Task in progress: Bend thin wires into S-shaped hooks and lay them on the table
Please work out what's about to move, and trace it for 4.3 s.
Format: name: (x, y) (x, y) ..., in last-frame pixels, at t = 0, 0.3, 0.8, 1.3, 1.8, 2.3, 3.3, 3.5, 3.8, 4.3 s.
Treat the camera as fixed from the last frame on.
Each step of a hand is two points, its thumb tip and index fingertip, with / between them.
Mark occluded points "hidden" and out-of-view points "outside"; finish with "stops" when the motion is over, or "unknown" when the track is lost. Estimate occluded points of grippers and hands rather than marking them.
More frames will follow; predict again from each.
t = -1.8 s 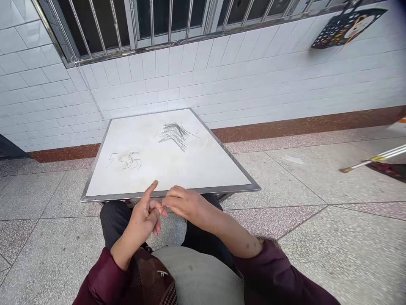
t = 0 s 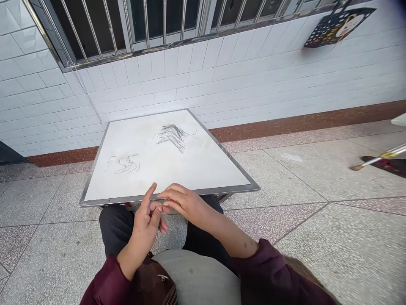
thin dark wire: (159, 212) (157, 210) (157, 208) (158, 206) (150, 201) (150, 191) (147, 194) (146, 195) (147, 198) (148, 199)
left hand: (162, 204)/(154, 184) (161, 203)/(154, 184) (161, 204)/(156, 185) (159, 203)/(157, 185) (147, 192)/(143, 180) (150, 192)/(146, 182) (144, 193)/(142, 182) (145, 193)/(143, 183) (146, 195)/(143, 183) (148, 192)/(142, 180)
right hand: (167, 200)/(160, 201) (167, 201)/(159, 202) (168, 200)/(160, 203) (168, 198)/(162, 200) (153, 209)/(152, 204) (156, 207)/(155, 209) (153, 212)/(143, 198) (154, 212)/(143, 200) (155, 212)/(145, 204) (154, 211)/(151, 214)

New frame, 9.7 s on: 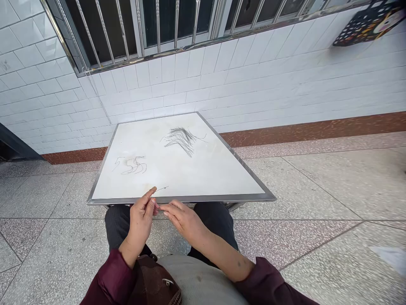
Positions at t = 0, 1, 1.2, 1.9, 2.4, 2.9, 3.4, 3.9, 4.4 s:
thin dark wire: (156, 201) (162, 202) (165, 200) (166, 195) (166, 196) (168, 195) (167, 196) (166, 198) (171, 200)
left hand: (155, 199)/(155, 188) (159, 202)/(158, 188) (160, 203)/(159, 187) (160, 199)/(156, 185) (157, 197)/(153, 183) (159, 197)/(155, 183) (158, 197)/(154, 184) (157, 198)/(154, 185) (168, 206)/(167, 192)
right hand: (167, 212)/(159, 211) (169, 208)/(170, 210) (172, 204)/(173, 208) (172, 198)/(171, 205) (174, 200)/(172, 208) (176, 197)/(175, 209) (178, 197)/(176, 211) (178, 199)/(174, 213) (179, 198)/(174, 197)

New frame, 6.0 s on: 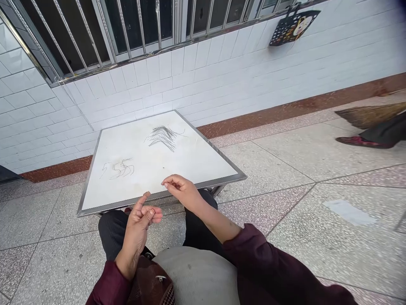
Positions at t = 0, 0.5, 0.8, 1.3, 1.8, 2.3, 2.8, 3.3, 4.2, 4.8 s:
thin dark wire: (159, 194) (151, 189) (147, 184) (144, 172) (137, 166) stops
left hand: (153, 208)/(148, 194) (148, 204)/(144, 195) (143, 193)/(140, 189) (129, 192)/(128, 186) (129, 200)/(128, 189) (129, 201)/(129, 191) stops
right hand: (164, 184)/(162, 185) (160, 182)/(155, 182) (152, 176)/(150, 177) (148, 164)/(145, 166) (140, 157)/(137, 159) (146, 150)/(145, 153) (140, 168)/(139, 159) (178, 141)/(177, 143) (176, 147)/(175, 149) (177, 146)/(176, 146)

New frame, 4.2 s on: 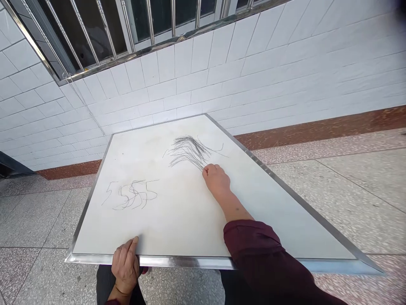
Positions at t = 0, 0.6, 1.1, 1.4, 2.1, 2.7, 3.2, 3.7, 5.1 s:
thin dark wire: hidden hidden (194, 165) (199, 166) (159, 204) (130, 287) outside outside (173, 295)
left hand: (130, 251)/(137, 238) (130, 251)/(137, 239) (130, 251)/(138, 239) (131, 252)/(139, 240) (128, 251)/(133, 237) (127, 299)/(143, 269) outside outside outside/(153, 279)
right hand: (206, 171)/(205, 173) (209, 170)/(207, 170) (210, 170)/(207, 170) (215, 166)/(213, 166) (181, 225)/(179, 225) outside outside outside (227, 287)/(203, 275)

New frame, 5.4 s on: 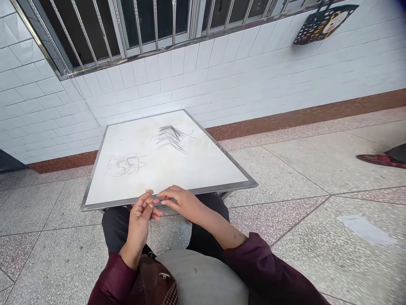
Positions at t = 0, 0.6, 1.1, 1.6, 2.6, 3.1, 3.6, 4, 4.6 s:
thin dark wire: (155, 199) (156, 208) (159, 218) (154, 219) (155, 214) (155, 213) (154, 211) (155, 203) (148, 190)
left hand: (153, 202)/(152, 192) (160, 211)/(158, 195) (160, 225)/(162, 206) (151, 228)/(152, 210) (155, 216)/(154, 199) (156, 215)/(153, 200) (156, 212)/(152, 200) (153, 206)/(148, 192) (145, 193)/(139, 178)
right hand: (164, 199)/(159, 198) (165, 208)/(162, 216) (164, 222)/(166, 231) (165, 217)/(167, 226) (161, 213)/(159, 217) (160, 211)/(158, 215) (157, 209)/(156, 214) (161, 201)/(158, 203) (156, 191)/(151, 185)

